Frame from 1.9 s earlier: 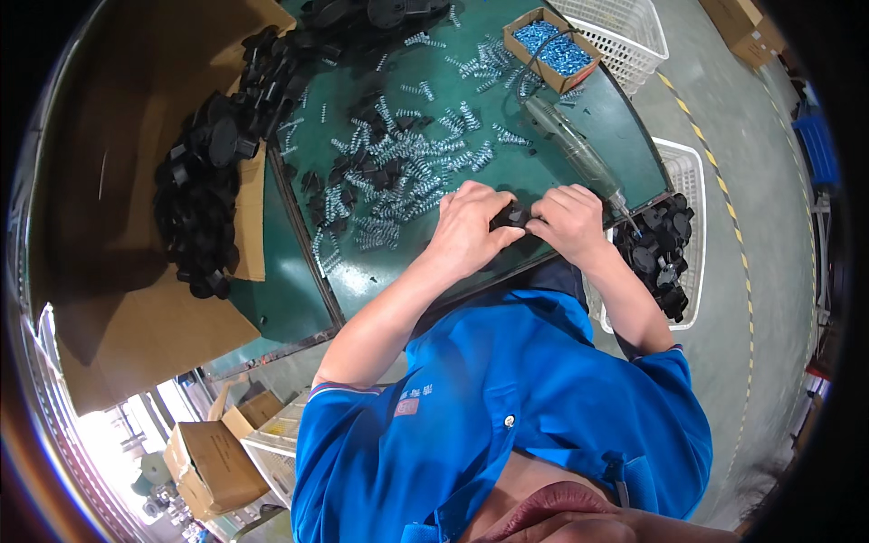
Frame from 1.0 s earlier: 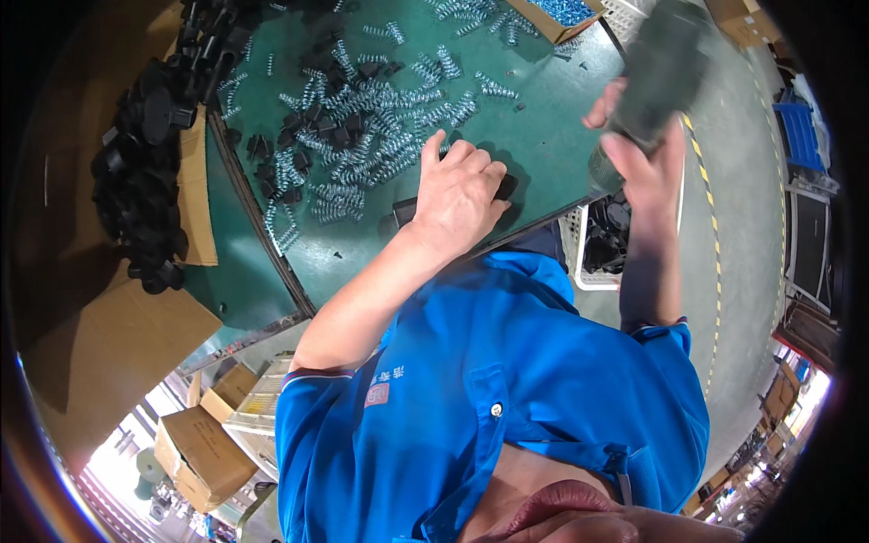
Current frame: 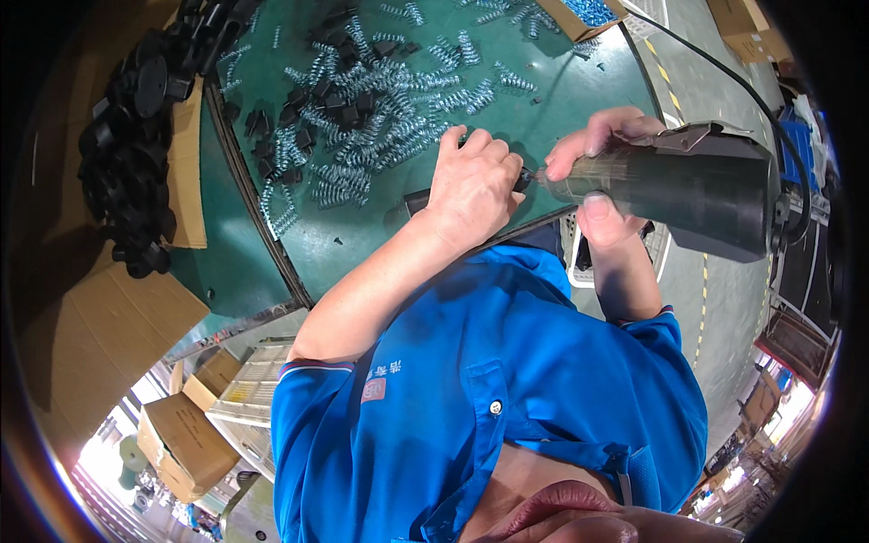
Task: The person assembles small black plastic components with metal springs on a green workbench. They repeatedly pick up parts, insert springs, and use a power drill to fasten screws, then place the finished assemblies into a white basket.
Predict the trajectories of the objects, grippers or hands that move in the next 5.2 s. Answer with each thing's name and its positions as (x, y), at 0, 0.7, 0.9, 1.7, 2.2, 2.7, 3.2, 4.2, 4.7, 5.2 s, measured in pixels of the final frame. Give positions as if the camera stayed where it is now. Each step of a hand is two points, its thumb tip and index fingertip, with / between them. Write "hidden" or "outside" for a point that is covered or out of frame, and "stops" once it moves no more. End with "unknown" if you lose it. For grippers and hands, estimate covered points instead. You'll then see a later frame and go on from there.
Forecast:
corded electric screwdriver: (672, 185) (640, 78) (564, 39) (572, 89) (572, 89) (572, 89) (572, 89) (588, 116) (586, 112) (584, 105)
black plastic round housing: (475, 191) (475, 189) (500, 182) (633, 230) hidden hidden hidden hidden hidden hidden
small blue screw: hidden hidden hidden hidden hidden hidden hidden (642, 207) (621, 203) (625, 196)
left hand: (510, 199)/(512, 168) (509, 197)/(509, 164) (522, 194)/(520, 157) (598, 224)/(595, 218) (442, 148)/(448, 132) (431, 177)/(437, 158) (554, 205)/(569, 188) (576, 138)/(588, 127) (585, 139)/(594, 129) (588, 145)/(596, 130)
right hand: (568, 202)/(603, 112) (575, 108)/(596, 53) (566, 89)/(594, 38) (648, 235)/(627, 202) (591, 12)/(580, 1) outside outside (646, 209)/(648, 203) (624, 208)/(619, 199) (630, 202)/(633, 197)

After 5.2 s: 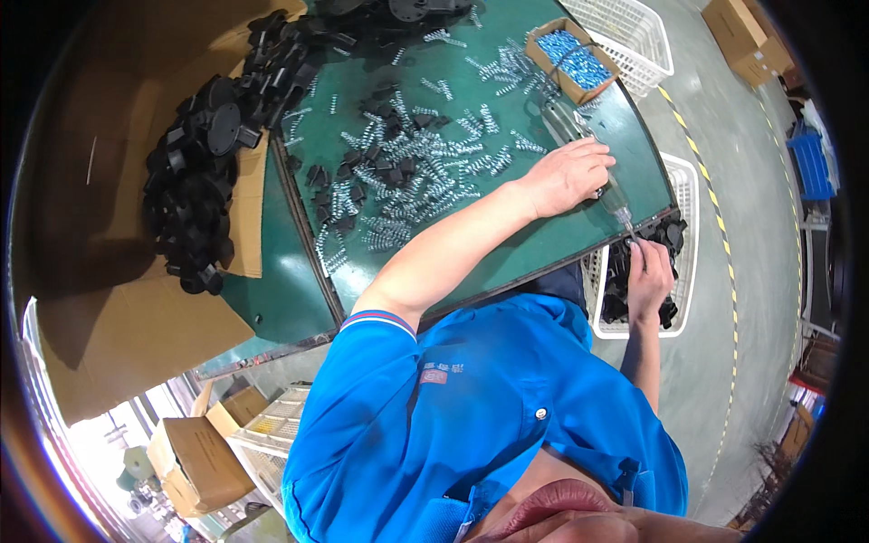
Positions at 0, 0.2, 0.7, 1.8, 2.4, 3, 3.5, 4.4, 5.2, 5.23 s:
black plastic round housing: hidden hidden hidden hidden hidden hidden (247, 119) (459, 248) (483, 259) (486, 260)
small black plastic cap: hidden hidden hidden (492, 205) (440, 223) (437, 185) (519, 180) (520, 191) (524, 219) (523, 221)
metal coil spring: hidden hidden (384, 135) (475, 208) (431, 220) hidden hidden hidden (501, 217) (503, 219)
left hand: (594, 196)/(598, 181) (478, 98)/(475, 87) (387, 140)/(390, 123) (468, 197)/(483, 196) (417, 215)/(443, 216) (409, 179)/(431, 212) (275, 108)/(260, 137) (460, 268)/(433, 219) (474, 234)/(484, 210) (476, 234)/(486, 212)
right hand: (638, 245)/(642, 240) (652, 245)/(661, 230) (436, 119)/(435, 118) (491, 232)/(483, 182) (459, 229)/(423, 205) (442, 198)/(443, 176) (513, 195)/(524, 174) (516, 207)/(514, 177) (503, 236)/(523, 205) (503, 237)/(524, 206)

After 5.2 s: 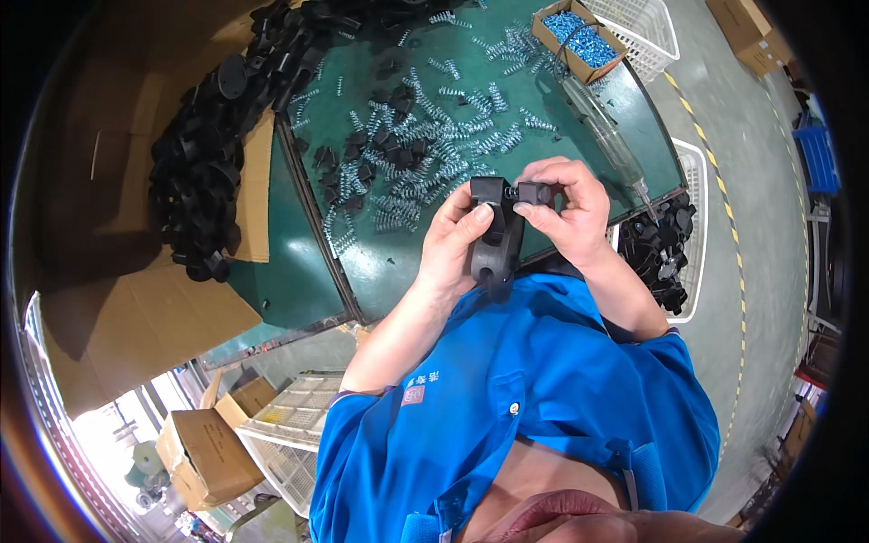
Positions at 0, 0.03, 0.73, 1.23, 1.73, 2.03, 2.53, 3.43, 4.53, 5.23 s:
corded electric screwdriver: (604, 134) (604, 134) (604, 134) (604, 134) (604, 134) (604, 134) (604, 134) (604, 134) (674, 164) (658, 176)
black plastic round housing: (494, 236) (498, 238) (512, 234) (506, 243) (506, 231) (543, 223) (550, 228) (510, 210) stops
small black plastic cap: (535, 194) (535, 196) (544, 200) (544, 208) (541, 201) (577, 191) (575, 187) (548, 202) stops
left hand: (485, 210)/(494, 187) (487, 210)/(496, 188) (515, 214)/(518, 185) (508, 214)/(519, 198) (522, 209)/(525, 189) (556, 202)/(556, 178) (549, 192)/(560, 182) (540, 221)/(543, 191) (539, 226)/(547, 195) (546, 222)/(545, 201)
right hand: (515, 212)/(534, 180) (515, 212)/(535, 181) (550, 220)/(560, 200) (541, 223)/(560, 210) (536, 214)/(542, 193) (573, 205)/(578, 181) (569, 200)/(579, 178) (571, 193)/(589, 177) (612, 177)/(642, 129) (564, 195)/(598, 138)

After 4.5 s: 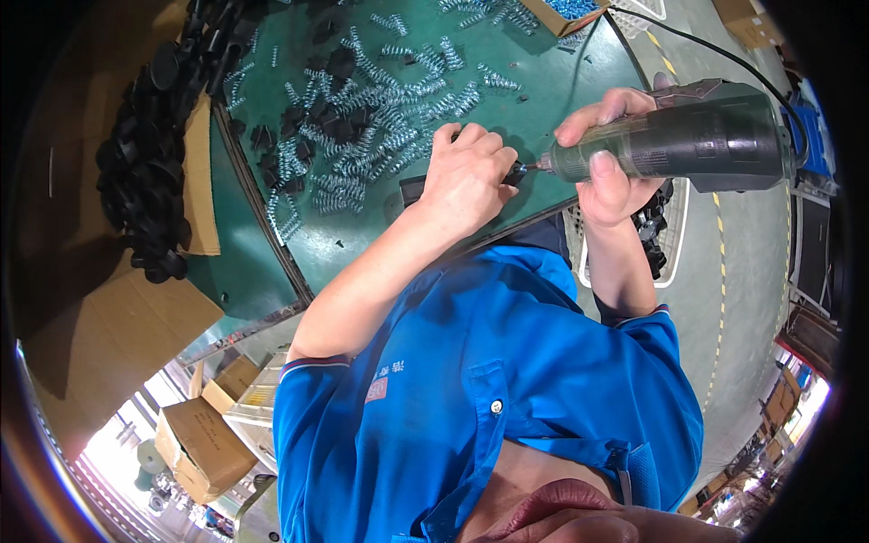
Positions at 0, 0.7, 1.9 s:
corded electric screwdriver: (668, 143) (646, 156) (578, 85)
black plastic round housing: (464, 183) (464, 185) (506, 232)
small black plastic cap: (516, 171) (517, 171) (540, 179)
left hand: (502, 196)/(511, 162) (510, 191)/(508, 169) (501, 153)/(542, 175)
right hand: (589, 153)/(630, 95) (527, 174)/(573, 104) (567, 127)/(549, 99)

